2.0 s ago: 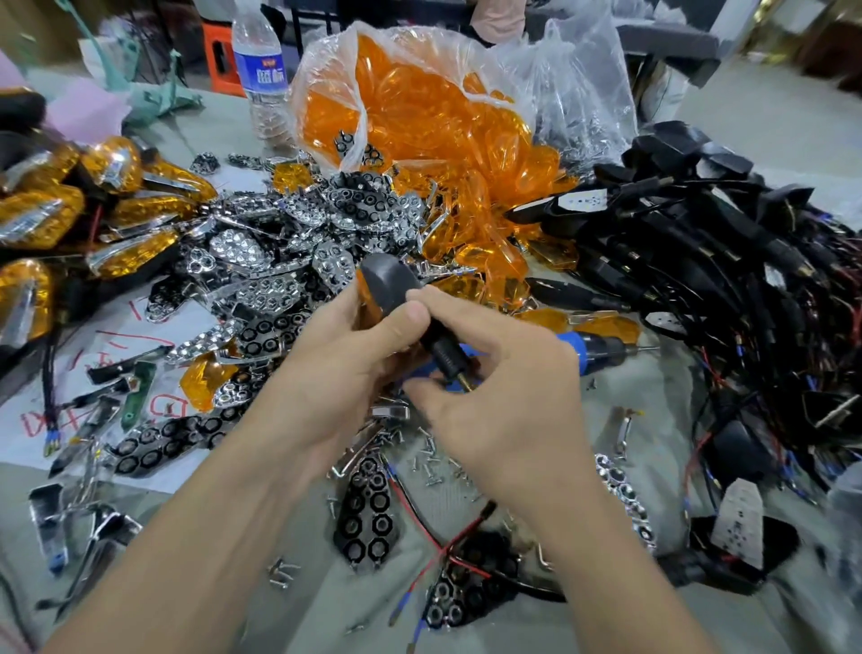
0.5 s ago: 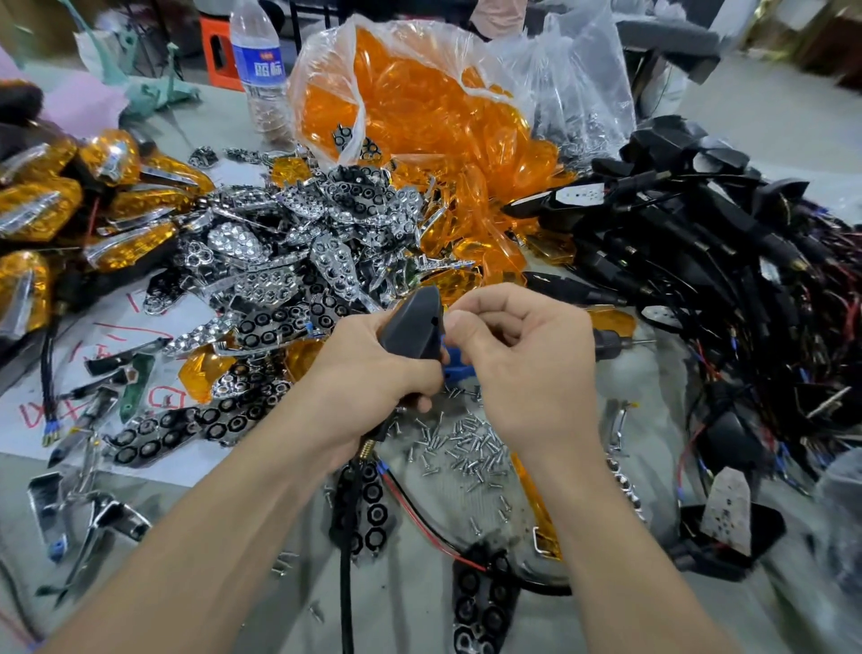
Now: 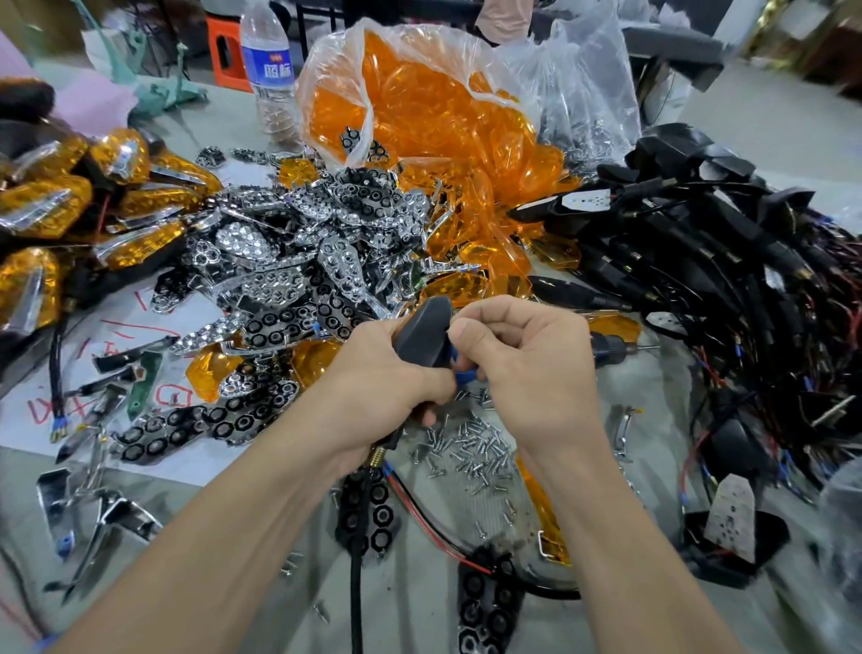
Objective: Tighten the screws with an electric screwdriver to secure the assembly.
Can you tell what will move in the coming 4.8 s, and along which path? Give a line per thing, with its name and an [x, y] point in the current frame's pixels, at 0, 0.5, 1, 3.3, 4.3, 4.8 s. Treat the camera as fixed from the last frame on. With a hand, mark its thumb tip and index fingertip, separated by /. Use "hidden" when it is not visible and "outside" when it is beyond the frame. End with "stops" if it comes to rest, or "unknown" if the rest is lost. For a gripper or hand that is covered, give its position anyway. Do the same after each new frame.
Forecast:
black turn signal with amber lens: [424, 334] [418, 326] [285, 245] [332, 319] [330, 308] [333, 317]
blue electric screwdriver: [466, 373] [466, 373] [482, 351] [625, 322] [598, 323] [604, 329]
left hand: [448, 397]/[448, 372] [438, 395]/[462, 350] [325, 298]/[334, 253] [358, 374]/[350, 362] [366, 336]/[324, 353] [366, 342]/[325, 361]
right hand: [452, 331]/[448, 334] [494, 351]/[479, 324] [510, 356]/[479, 322] [484, 351]/[520, 310] [498, 327]/[539, 265] [505, 344]/[566, 297]

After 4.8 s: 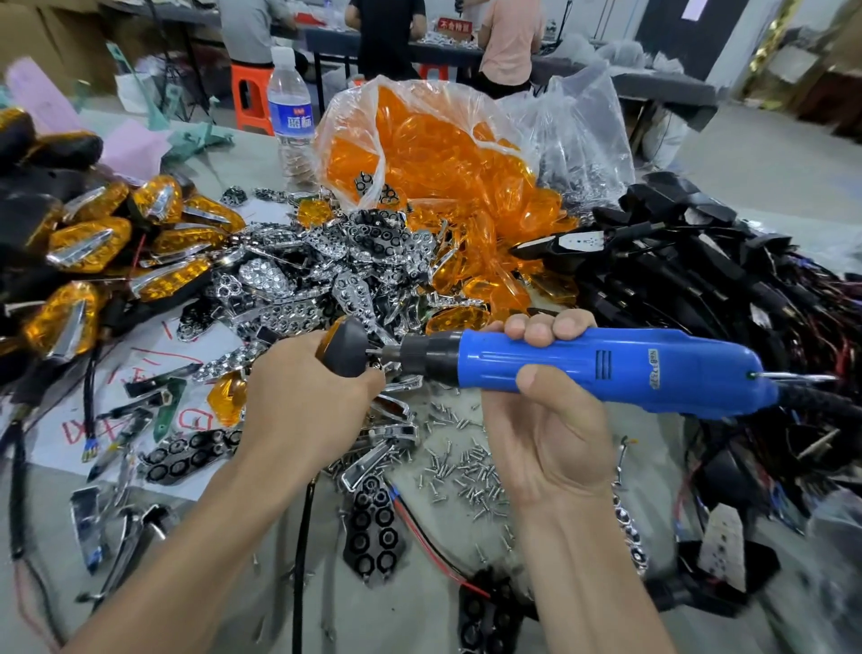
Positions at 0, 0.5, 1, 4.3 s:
black turn signal with amber lens: [345, 348] [348, 334] [383, 339] [323, 341]
left hand: [374, 371]/[336, 389] [381, 358]/[351, 369] [371, 328]/[377, 300] [316, 326]/[343, 347]
right hand: [502, 377]/[556, 335] [514, 353]/[562, 308] [552, 359]/[590, 339] unknown

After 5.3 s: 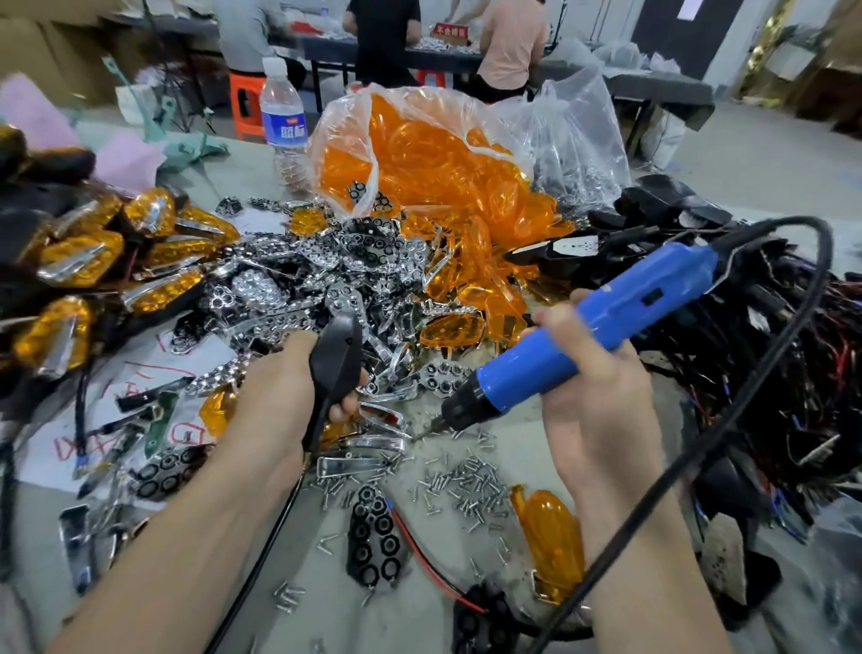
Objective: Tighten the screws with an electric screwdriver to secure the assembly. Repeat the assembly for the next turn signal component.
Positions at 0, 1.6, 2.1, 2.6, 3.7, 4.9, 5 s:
black turn signal with amber lens: [335, 357] [363, 375] [360, 377] [334, 367] [189, 336] stops
blue electric screwdriver: [579, 337] [593, 367] [580, 375] [565, 384] [548, 390] [557, 399] [557, 399]
amber lampshade: hidden hidden hidden hidden [453, 329] [439, 333] [421, 334]
left hand: [318, 337]/[348, 364] [338, 352]/[348, 397] [338, 350]/[342, 397] [311, 334]/[314, 376] [322, 299]/[303, 253] [445, 369]/[440, 286] [439, 366]/[437, 300]
right hand: [560, 300]/[568, 296] [511, 368]/[556, 338] unknown

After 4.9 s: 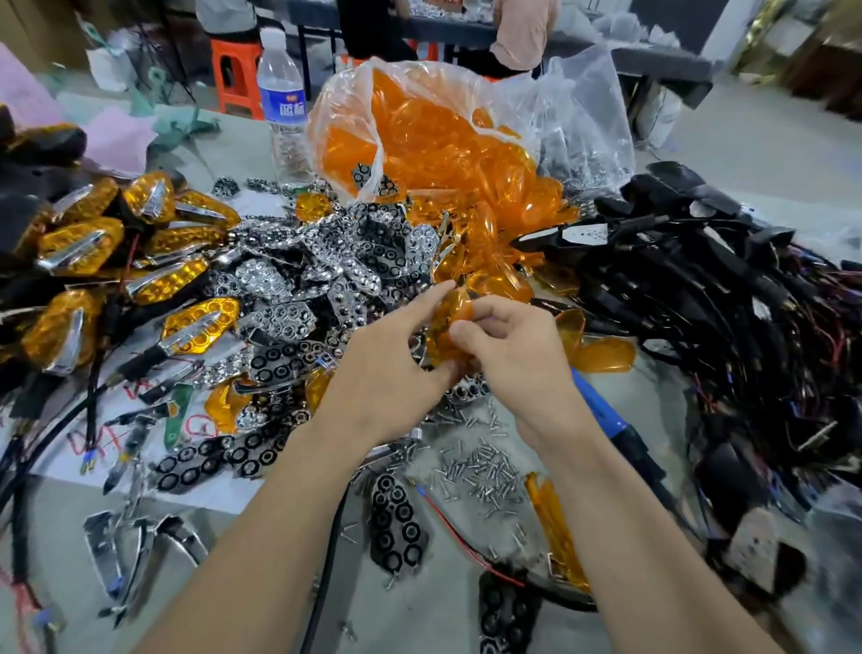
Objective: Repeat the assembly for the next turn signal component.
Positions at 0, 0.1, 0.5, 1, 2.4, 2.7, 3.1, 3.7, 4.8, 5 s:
amber lampshade: [451, 324] [433, 325] [391, 321] [427, 342] [438, 361] [443, 369] [439, 368] [447, 342] [505, 465] [505, 465]
chrome trim strip: hidden hidden [396, 407] [480, 345] [456, 361] [457, 367] [450, 364] [451, 350] [491, 454] [491, 454]
left hand: [459, 360]/[454, 277] [452, 357]/[450, 291] [378, 292]/[401, 317] [418, 331]/[436, 331] [448, 340]/[455, 345] [449, 337]/[459, 344] [440, 339]/[449, 353] [444, 332]/[449, 334] [512, 375]/[504, 334] [501, 371]/[502, 340]
right hand: [453, 330]/[440, 329] [456, 332]/[434, 327] [403, 423]/[407, 423] [484, 362]/[487, 349] [456, 372]/[453, 344] [458, 375]/[452, 348] [452, 381]/[448, 351] [454, 368]/[441, 376] [661, 346]/[685, 343] [674, 350]/[677, 335]

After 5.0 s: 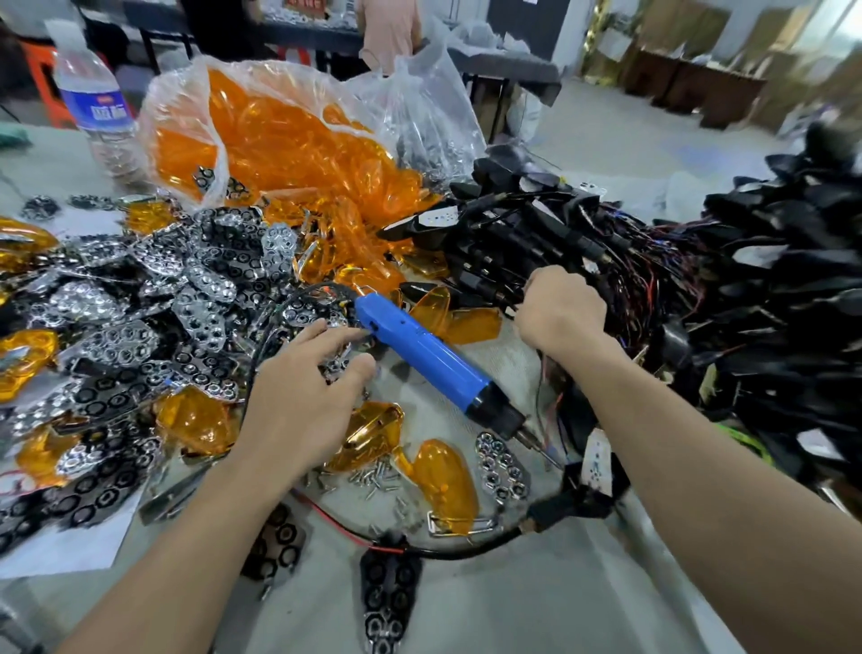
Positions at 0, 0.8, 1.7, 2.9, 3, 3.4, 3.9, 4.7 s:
black wired base with LED board: hidden [408, 313] [357, 291] [354, 361] [352, 361] [351, 366] [214, 308] [208, 317]
black wired base: hidden [369, 290] hidden [338, 316] stops
chrome and black reflector plate: [276, 543] [276, 543] [276, 543] [276, 543] [276, 543] [276, 543] [276, 543] [290, 465]
left hand: [368, 355]/[367, 325] [344, 318]/[378, 334] [327, 331]/[335, 345] [357, 377]/[370, 342] [357, 377]/[369, 338] [355, 354]/[362, 356] [211, 302]/[222, 304] [215, 317]/[225, 318]
right hand: [528, 310]/[530, 297] [349, 410]/[319, 411] [343, 330]/[342, 315] [340, 351]/[329, 332] [348, 347]/[330, 328] [351, 330]/[329, 328] [280, 444]/[270, 451] [302, 445]/[267, 420]

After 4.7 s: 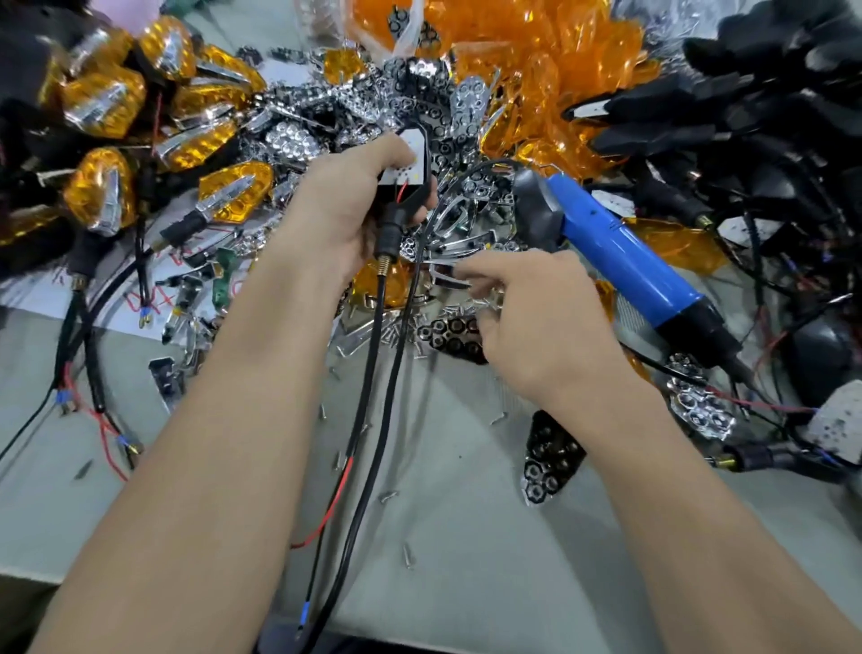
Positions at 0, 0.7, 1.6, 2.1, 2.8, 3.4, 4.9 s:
amber lampshade: [574, 308] [574, 308] [574, 308] [574, 308] [574, 308] [574, 308] [544, 198]
black wired base with LED board: [403, 164] [488, 207] [504, 226] [504, 229] [496, 256] [516, 252] [490, 229]
chrome and black reflector plate: [455, 334] [532, 227] [537, 212] [573, 214] [513, 245] [520, 248] [486, 219]
left hand: [411, 165]/[416, 169] [501, 210]/[504, 219] [509, 230]/[542, 208] [514, 229]/[536, 197] [523, 204]/[546, 208] [515, 261]/[564, 207] [495, 234]/[527, 190]
right hand: [476, 315]/[448, 282] [541, 226]/[534, 235] [534, 217]/[551, 190] [589, 209]/[591, 210] [526, 239]/[542, 240] [530, 230]/[545, 248] [510, 241]/[537, 222]

